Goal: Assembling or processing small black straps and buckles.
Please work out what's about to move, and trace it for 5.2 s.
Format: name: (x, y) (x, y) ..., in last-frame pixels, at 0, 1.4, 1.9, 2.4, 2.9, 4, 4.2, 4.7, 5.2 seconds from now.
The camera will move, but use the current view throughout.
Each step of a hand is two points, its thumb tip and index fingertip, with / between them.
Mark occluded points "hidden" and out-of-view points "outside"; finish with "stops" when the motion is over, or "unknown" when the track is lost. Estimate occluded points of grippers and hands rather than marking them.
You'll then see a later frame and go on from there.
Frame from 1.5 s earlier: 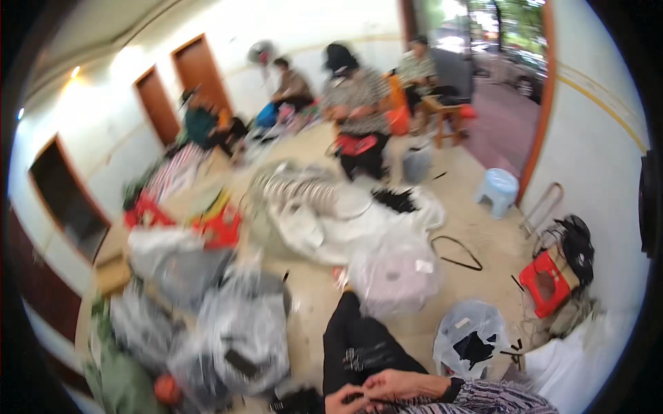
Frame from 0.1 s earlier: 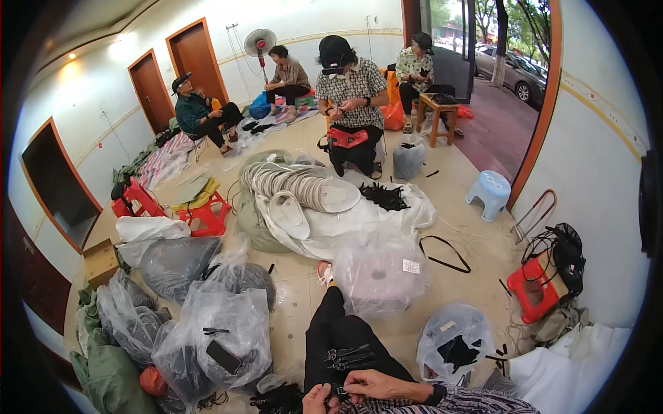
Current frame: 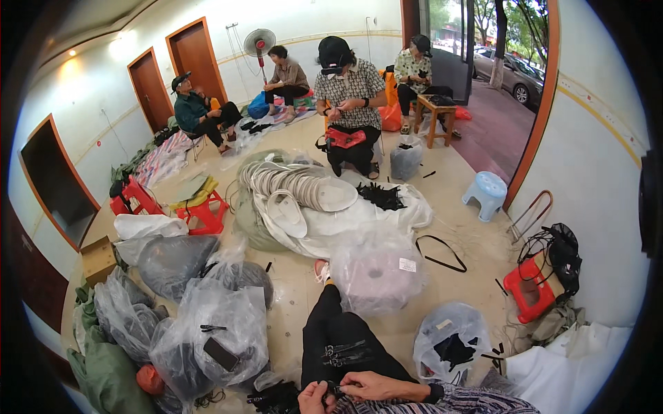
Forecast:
black strap with buckle: (336, 388) (344, 384) (331, 343) (339, 341) stops
black strap with buckle: hidden hidden hidden hidden hidden (349, 374) (350, 378) (349, 386) (340, 394)
handful of metal buckles: hidden (326, 396) (307, 381) (291, 367) hidden (325, 395) (324, 395) (327, 389) (321, 396)
left hand: (324, 382)/(327, 392) (339, 390)/(335, 386) (317, 341)/(312, 350) (289, 355)/(296, 354) (309, 388)/(311, 380) (328, 382)/(330, 374) (332, 383)/(334, 374) (342, 391)/(343, 380) (340, 395)/(340, 387)
right hand: (342, 388)/(342, 387) (350, 386)/(353, 384) (342, 343)/(346, 340) (352, 380)/(351, 377) (358, 384)/(355, 382) (364, 384)/(358, 371) (361, 385)/(360, 376) (358, 389)/(354, 383) (348, 395)/(348, 398)

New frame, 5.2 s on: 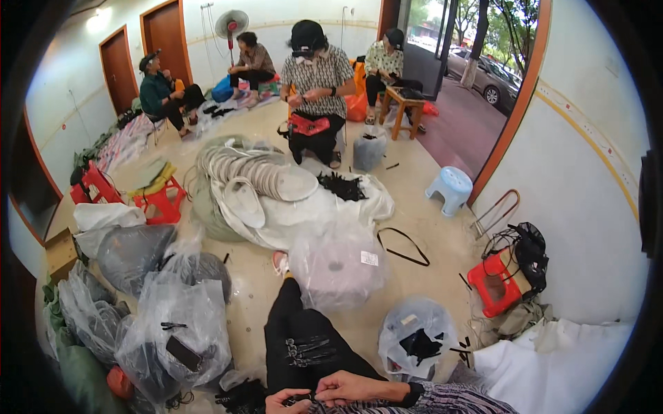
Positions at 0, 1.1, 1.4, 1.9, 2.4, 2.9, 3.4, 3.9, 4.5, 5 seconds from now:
black strap with buckle: (310, 397) (323, 413) (313, 407) (251, 355) (233, 312) (240, 292) (249, 297) (247, 303) (250, 335) (238, 350)
left hand: (310, 400)/(308, 391) outside/(323, 409) (302, 409)/(301, 402) (231, 361)/(231, 355) (210, 315)/(210, 310) (220, 296)/(221, 291) (229, 301)/(229, 297) (228, 308)/(230, 304) (228, 340)/(230, 336) (221, 359)/(227, 361)
right hand: (318, 398)/(319, 401) outside (339, 349)/(334, 333) (358, 301)/(360, 242) (371, 287)/(377, 223) (348, 283)/(352, 225) (342, 285)/(344, 226) (343, 292)/(345, 238) (301, 283)/(299, 242) (327, 287)/(329, 260)

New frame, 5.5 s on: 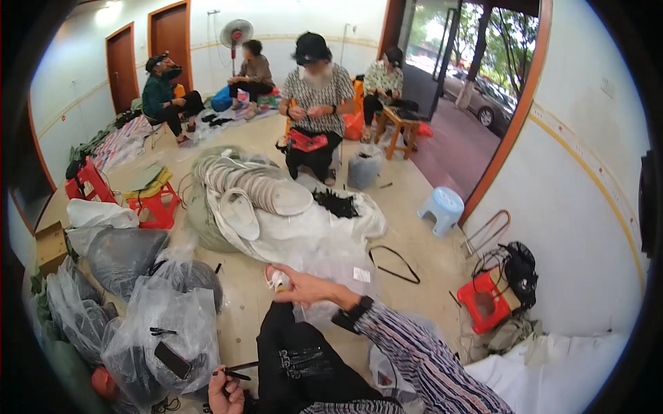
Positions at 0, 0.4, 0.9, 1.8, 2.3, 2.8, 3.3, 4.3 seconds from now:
black strap with buckle: (238, 367) (244, 368) (243, 378) (253, 370) (274, 377) (299, 410) outside outside
left hand: (220, 373)/(226, 374) (223, 371)/(228, 368) (222, 374)/(230, 375) (230, 373)/(238, 377) (269, 379)/(270, 376) (304, 411)/(304, 403) outside/(308, 413) outside
right hand: (278, 297)/(278, 267) (326, 309)/(332, 287) (399, 262)/(412, 255) (385, 266)/(395, 251) (301, 354)/(303, 358) outside outside outside

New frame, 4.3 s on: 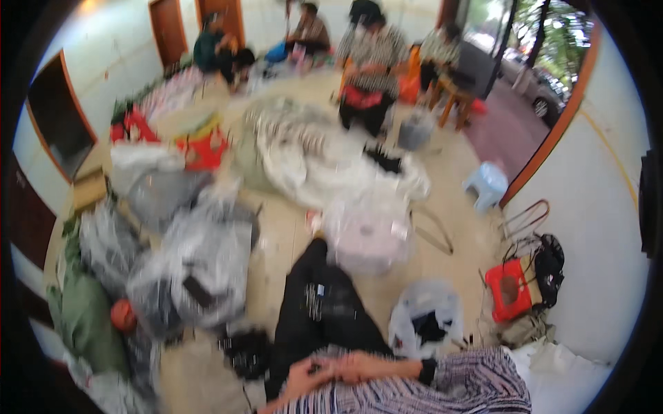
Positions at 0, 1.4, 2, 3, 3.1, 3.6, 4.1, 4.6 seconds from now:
black strap with buckle: (324, 366) (338, 370) (341, 370) (337, 362) (335, 364) (337, 347) (335, 346) (333, 351)
handful of metal buckles: hidden hidden hidden hidden (297, 364) (308, 359) stops
left hand: (331, 371)/(327, 364) (318, 358)/(325, 359) (322, 336)/(319, 336) (302, 345)/(307, 346) (297, 356)/(305, 360) (333, 362)/(330, 349) (332, 355)/(332, 340) (328, 356)/(331, 352)
right hand: (337, 373)/(334, 380) (340, 366)/(342, 367) (348, 365)/(352, 366) (344, 358)/(347, 361) (344, 360)/(346, 362) (341, 345)/(347, 344) (335, 346)/(339, 344) (332, 354)/(337, 352)

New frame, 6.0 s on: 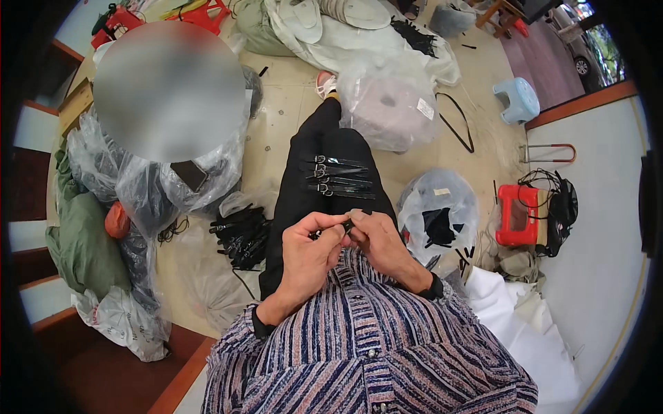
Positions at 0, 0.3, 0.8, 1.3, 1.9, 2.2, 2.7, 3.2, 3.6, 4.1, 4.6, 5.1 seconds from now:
black strap with buckle: (349, 224) (350, 222) (348, 230) (348, 234) (340, 245) (348, 238) (337, 251) (338, 247) (341, 236) (344, 236) (349, 230) (351, 228)
handful of metal buckles: (315, 235) (318, 233) (314, 240) (312, 246) (311, 246) (310, 246) (320, 256) (319, 256) (308, 246) (310, 245) stops
left hand: (340, 229)/(345, 220) (343, 225)/(346, 219) (337, 233)/(341, 229) (337, 243)/(339, 238) (341, 252)/(344, 243) (335, 243)/(342, 235) (342, 257)/(350, 244) (343, 254)/(350, 243) (333, 238)/(337, 231) (334, 237)/(332, 232) (335, 236)/(336, 229) (338, 234)/(336, 227)
right hand: (357, 213)/(363, 242) (358, 209)/(364, 236) (347, 227)/(351, 239) (352, 230)/(357, 249) (350, 260)/(356, 254) (358, 234)/(361, 225) (347, 259)/(357, 263) (350, 249)/(353, 257) (353, 246)/(348, 235) (342, 245)/(354, 234) (352, 219)/(353, 249) (351, 221)/(352, 243)

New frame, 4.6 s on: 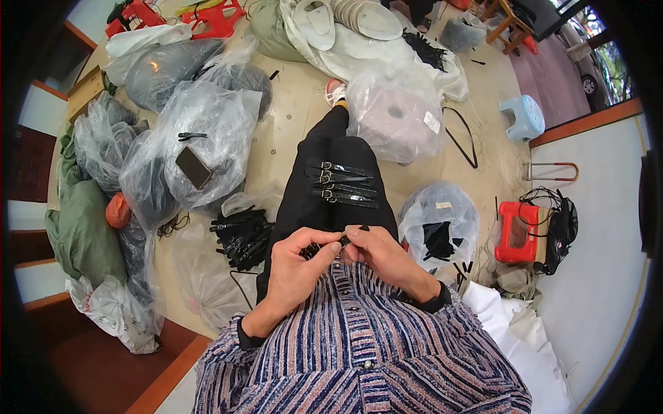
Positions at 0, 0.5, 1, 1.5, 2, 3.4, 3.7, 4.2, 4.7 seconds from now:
handful of metal buckles: (310, 250) (313, 247) (317, 244) (319, 247) (328, 258) (317, 239) stops
left hand: (334, 243)/(335, 236) (337, 241)/(336, 234) (339, 238)/(341, 226) (347, 243)/(343, 228) (355, 255)/(354, 235) (338, 236)/(340, 235) (343, 237)/(341, 237) stops
right hand: (352, 228)/(351, 257) (351, 229)/(351, 251) (356, 216)/(351, 247) (350, 224)/(344, 243) (363, 226)/(358, 246) (357, 221)/(360, 249) stops

